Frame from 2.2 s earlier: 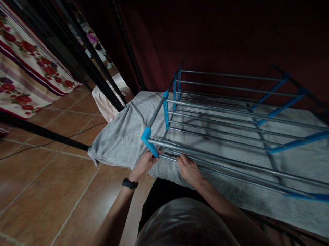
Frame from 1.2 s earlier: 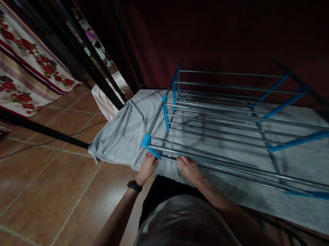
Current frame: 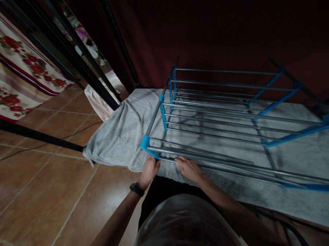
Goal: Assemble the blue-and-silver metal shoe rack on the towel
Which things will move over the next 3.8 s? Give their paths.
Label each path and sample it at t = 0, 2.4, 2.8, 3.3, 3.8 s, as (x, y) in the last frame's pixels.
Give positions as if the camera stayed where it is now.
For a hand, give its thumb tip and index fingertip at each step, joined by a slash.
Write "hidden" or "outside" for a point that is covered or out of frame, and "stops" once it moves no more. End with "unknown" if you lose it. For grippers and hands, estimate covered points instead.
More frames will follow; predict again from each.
blue-and-silver metal shoe rack: (221, 127) (215, 123) (219, 127) stops
silver metal rod: (218, 172) (212, 168) (217, 171) stops
silver metal rod: hidden (217, 156) (225, 165) (226, 166) (226, 161)
left hand: (159, 160)/(161, 159) (161, 158)/(158, 153) (158, 155)/(158, 149) (158, 156)/(159, 150) (159, 155)/(160, 153)

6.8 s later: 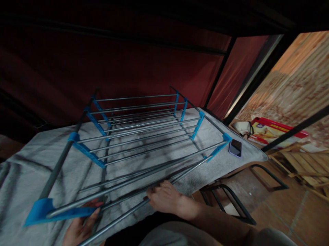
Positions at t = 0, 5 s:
silver metal rod: (157, 195) (167, 181)
left hand: (104, 205)/(100, 202) (91, 199)/(92, 198)
right hand: (149, 201)/(152, 197) (104, 224)/(102, 222)

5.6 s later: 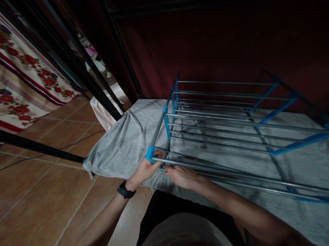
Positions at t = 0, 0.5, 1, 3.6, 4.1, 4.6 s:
blue-and-silver metal shoe rack: (224, 135) (222, 134) (219, 133) (212, 130) (211, 129) (218, 129)
silver metal rod: (229, 183) (226, 181) (220, 180) hidden hidden hidden
right hand: (166, 175)/(162, 170) (165, 172)/(157, 165) (160, 172)/(158, 172) outside outside outside

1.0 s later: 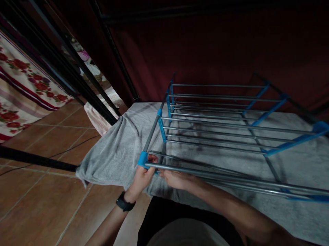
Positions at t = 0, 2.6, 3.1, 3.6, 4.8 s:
blue-and-silver metal shoe rack: (216, 135) (209, 133) (208, 132) (215, 132) hidden
silver metal rod: (198, 164) (198, 164) (198, 164) (198, 164) (215, 157)
right hand: (158, 177)/(156, 177) outside outside outside (205, 160)/(201, 158)

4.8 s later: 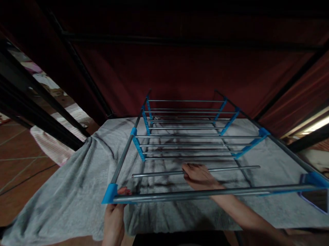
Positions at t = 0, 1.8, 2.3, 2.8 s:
silver metal rod: (196, 171) (205, 208) (206, 208) (194, 209)
right hand: (188, 174)/(184, 173) (186, 214)/(185, 210) (187, 215)/(186, 213) (182, 214)/(185, 205)

